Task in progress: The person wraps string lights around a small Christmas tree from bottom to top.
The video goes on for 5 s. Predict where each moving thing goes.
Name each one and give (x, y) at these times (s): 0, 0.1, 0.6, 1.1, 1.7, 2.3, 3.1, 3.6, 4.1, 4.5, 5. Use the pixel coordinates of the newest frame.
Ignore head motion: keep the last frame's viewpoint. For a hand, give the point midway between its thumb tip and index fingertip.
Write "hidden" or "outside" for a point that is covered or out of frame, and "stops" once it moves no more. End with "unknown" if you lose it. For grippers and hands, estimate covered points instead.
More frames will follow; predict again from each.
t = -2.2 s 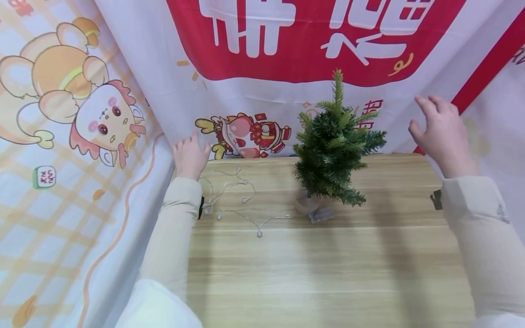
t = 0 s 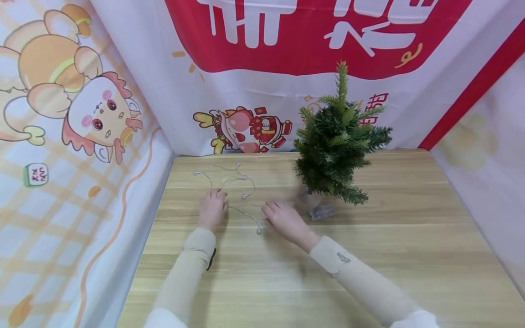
clear bulb string lights with battery box: (238, 209) (238, 209) (238, 209) (242, 217) (245, 214) (246, 206) (231, 190) (223, 180) (231, 173) (237, 166) (230, 152)
left hand: (222, 198) (224, 201) (230, 206) (228, 213) (225, 220) (218, 206) (189, 184) (190, 162) (205, 146) (218, 148) (221, 152)
right hand: (261, 213) (263, 214) (266, 220) (268, 223) (274, 217) (281, 208) (300, 198) (286, 198) (271, 185) (245, 167) (234, 153)

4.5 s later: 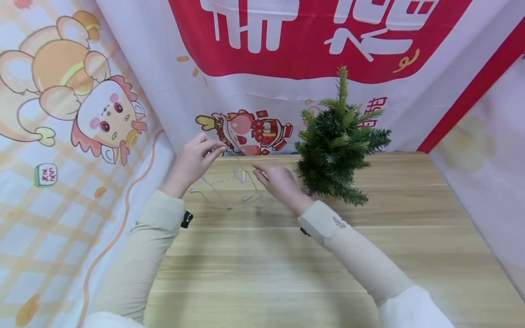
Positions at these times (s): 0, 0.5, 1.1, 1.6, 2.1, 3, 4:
clear bulb string lights with battery box: (240, 167) (235, 152) (236, 146) (233, 130) (231, 133) (241, 108) (246, 91)
left hand: (221, 149) (225, 153) (206, 155) (214, 132) (221, 127) (214, 124) (218, 114)
right hand: (248, 168) (237, 154) (254, 144) (244, 133) (231, 128) (252, 109) (266, 82)

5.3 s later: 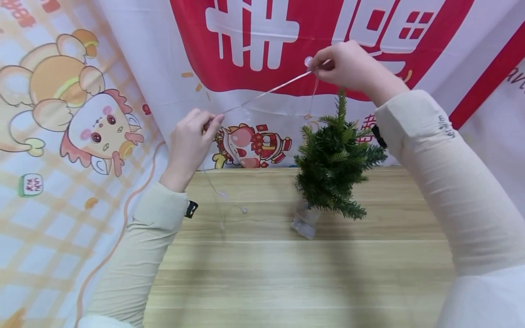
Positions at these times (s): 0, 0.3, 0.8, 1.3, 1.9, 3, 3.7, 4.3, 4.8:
clear bulb string lights with battery box: (261, 96) (263, 95) (273, 85) (285, 80) (305, 76) (318, 90) (333, 90) (334, 86) (347, 83)
left hand: (216, 120) (217, 117) (217, 119) (224, 117) (249, 108) (256, 127) (266, 113) (271, 94) (288, 96)
right hand: (306, 73) (313, 74) (325, 64) (340, 67) (364, 53) (381, 60) (403, 60) (404, 80) (416, 65)

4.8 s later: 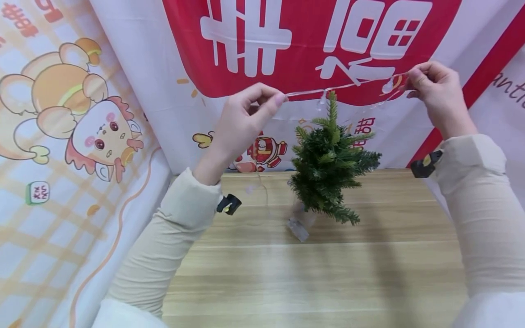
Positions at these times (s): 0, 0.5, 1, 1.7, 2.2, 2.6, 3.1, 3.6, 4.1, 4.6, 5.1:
clear bulb string lights with battery box: (336, 88) (349, 109) (346, 135) (348, 155) (338, 179) (328, 181) (323, 178) (319, 183) (311, 183) (304, 178) (303, 177)
left hand: (279, 101) (292, 129) (297, 155) (290, 177) (282, 196) (267, 194) (250, 185) (238, 194) (217, 186) (208, 168) (204, 165)
right hand: (403, 71) (412, 87) (411, 105) (416, 117) (408, 145) (402, 159) (399, 169) (392, 177) (380, 180) (374, 179) (380, 169)

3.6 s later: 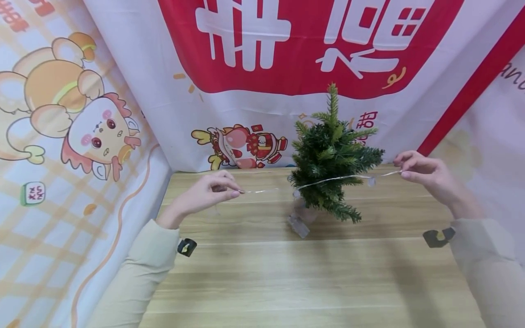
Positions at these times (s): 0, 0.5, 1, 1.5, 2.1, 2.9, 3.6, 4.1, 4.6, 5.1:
clear bulb string lights with battery box: (320, 181) (312, 182) (304, 176) (304, 176) (293, 177) (300, 176) (301, 174) (221, 141) (239, 124) (259, 102)
left hand: (236, 193) (214, 185) (204, 167) (201, 163) (194, 160) (193, 152) (189, 149) (196, 156) (201, 147) (203, 144)
right hand: (396, 174) (383, 178) (377, 176) (383, 166) (310, 190) (232, 171) (230, 162) (239, 142) (249, 121) (264, 104)

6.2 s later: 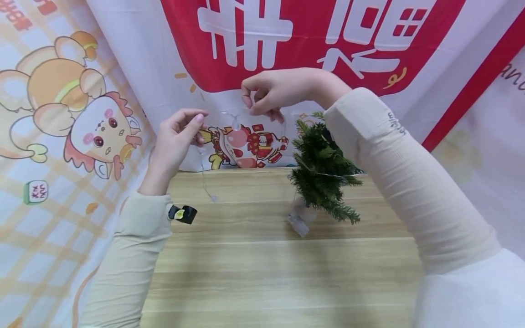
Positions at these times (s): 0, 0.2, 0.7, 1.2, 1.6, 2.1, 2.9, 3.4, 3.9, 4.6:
clear bulb string lights with battery box: (246, 105) (245, 111) (245, 90) (250, 87) (260, 73) (272, 70) (293, 72) (287, 59) (290, 77) (290, 71)
left hand: (203, 116) (203, 120) (210, 139) (210, 136) (209, 117) (215, 122) (210, 111) (211, 110) (217, 118) (220, 103)
right hand: (246, 112) (241, 110) (244, 89) (255, 86) (263, 77) (277, 47) (307, 69) (300, 60) (309, 59) (323, 57)

